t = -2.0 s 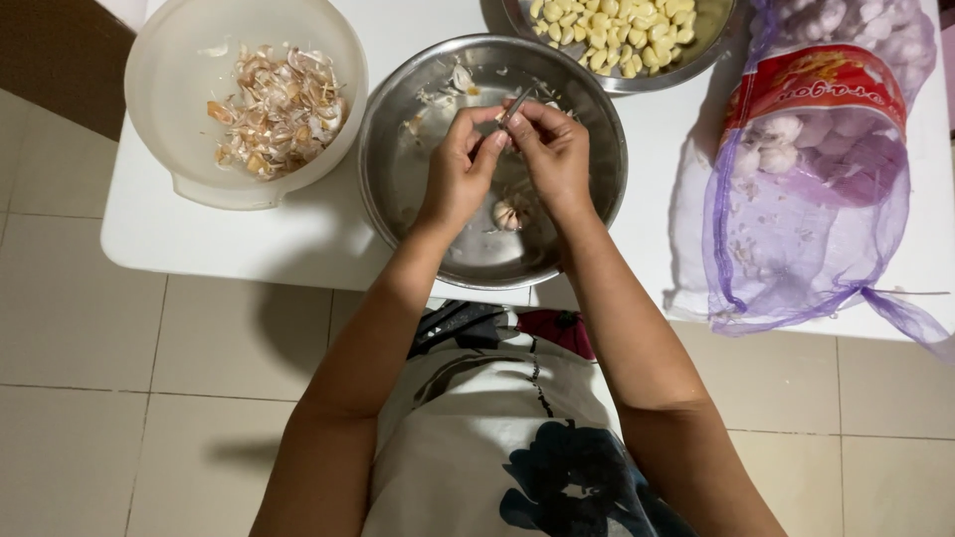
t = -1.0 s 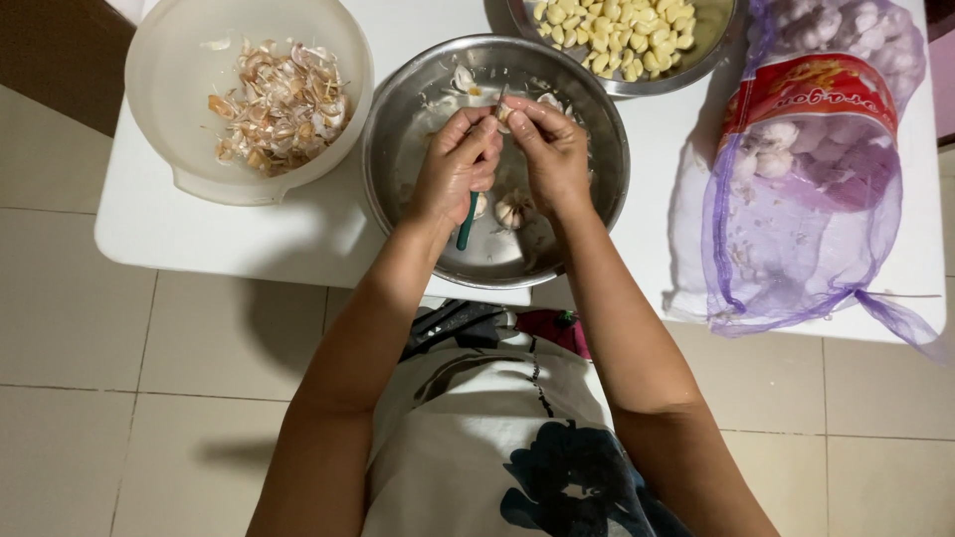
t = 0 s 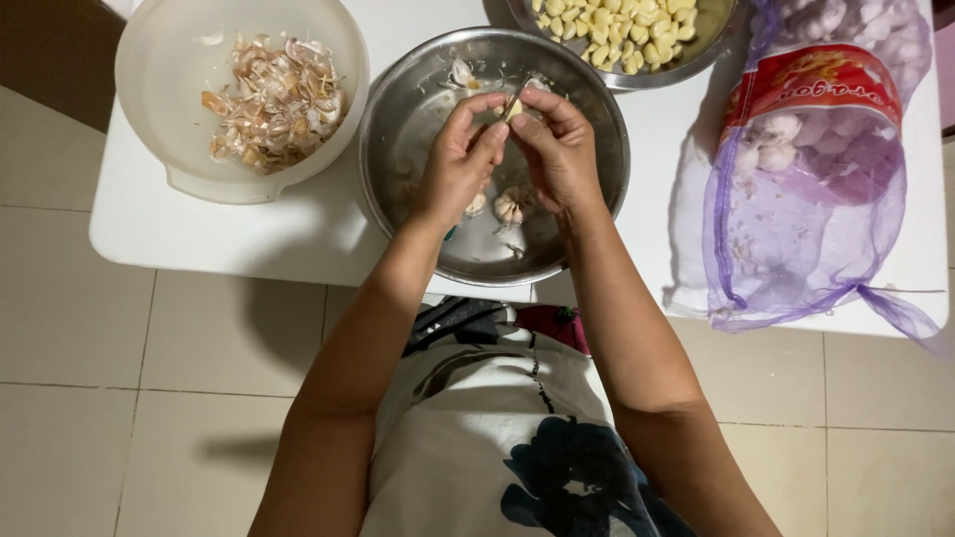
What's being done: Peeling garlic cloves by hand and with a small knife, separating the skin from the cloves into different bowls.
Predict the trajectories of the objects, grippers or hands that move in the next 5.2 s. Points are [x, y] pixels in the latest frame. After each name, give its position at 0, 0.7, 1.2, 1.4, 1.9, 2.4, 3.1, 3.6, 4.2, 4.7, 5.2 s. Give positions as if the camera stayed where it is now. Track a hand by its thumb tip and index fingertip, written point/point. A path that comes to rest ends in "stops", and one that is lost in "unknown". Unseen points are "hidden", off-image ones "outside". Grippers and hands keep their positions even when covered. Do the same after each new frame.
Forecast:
small knife with green handle: [485, 149] [478, 170] [481, 170] [484, 159] [481, 157] [482, 175] [273, 52] [281, 56] [487, 118] [461, 131] [472, 132]
garlic clove: hidden hidden hidden hidden hidden hidden [548, 124] [533, 120] [510, 113] [523, 129] [513, 112]
left hand: [502, 129]/[506, 100] [498, 126]/[506, 106] [498, 129]/[507, 101] [505, 133]/[511, 93] [496, 130]/[506, 98] [500, 139]/[512, 105] [275, 57]/[261, 1] [280, 72]/[277, 45] [514, 115]/[507, 112] [486, 93]/[500, 92] [502, 108]/[508, 94]
right hand: [515, 120]/[523, 97] [515, 119]/[519, 96] [516, 115]/[518, 92] [514, 117]/[519, 94] [515, 114]/[520, 88] [533, 103]/[527, 85] outside [512, 154]/[498, 140] [523, 102]/[514, 98] [528, 113]/[513, 108] [517, 120]/[520, 101]

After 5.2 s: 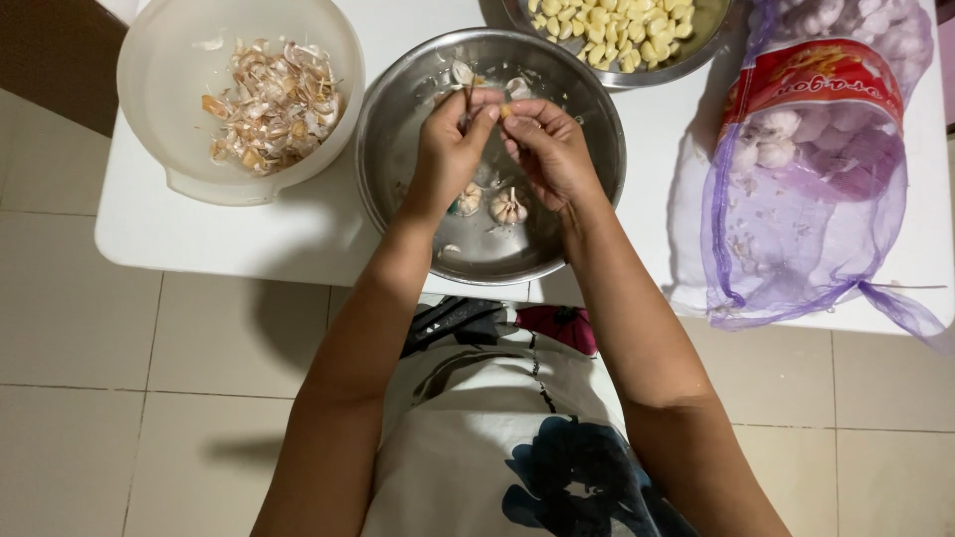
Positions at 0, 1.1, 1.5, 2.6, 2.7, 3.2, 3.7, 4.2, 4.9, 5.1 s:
small knife with green handle: [463, 131] [506, 131] [505, 128] [484, 132] [489, 137] [484, 141] [475, 158] [473, 166] [464, 169] [454, 159]
garlic clove: [504, 112] [536, 135] [531, 132] [515, 110] [515, 111] [524, 109] [526, 106] [528, 105] [538, 100] [537, 93]
piece of garlic skin: hidden hidden hidden hidden hidden hidden hidden hidden [509, 96] [486, 69]
left hand: [492, 107]/[498, 93] [522, 137]/[532, 98] [521, 127]/[529, 102] [500, 121]/[507, 95] [505, 127]/[512, 92] [503, 128]/[514, 100] [498, 127]/[515, 106] [499, 128]/[515, 108] [479, 121]/[498, 97] [463, 107]/[473, 80]
right hand: [509, 119]/[511, 100] [534, 109]/[531, 93] [530, 108]/[530, 104] [516, 121]/[515, 97] [519, 114]/[516, 98] [523, 110]/[520, 98] [533, 107]/[536, 86] [531, 110]/[536, 88] [532, 108]/[540, 85] [534, 106]/[537, 79]

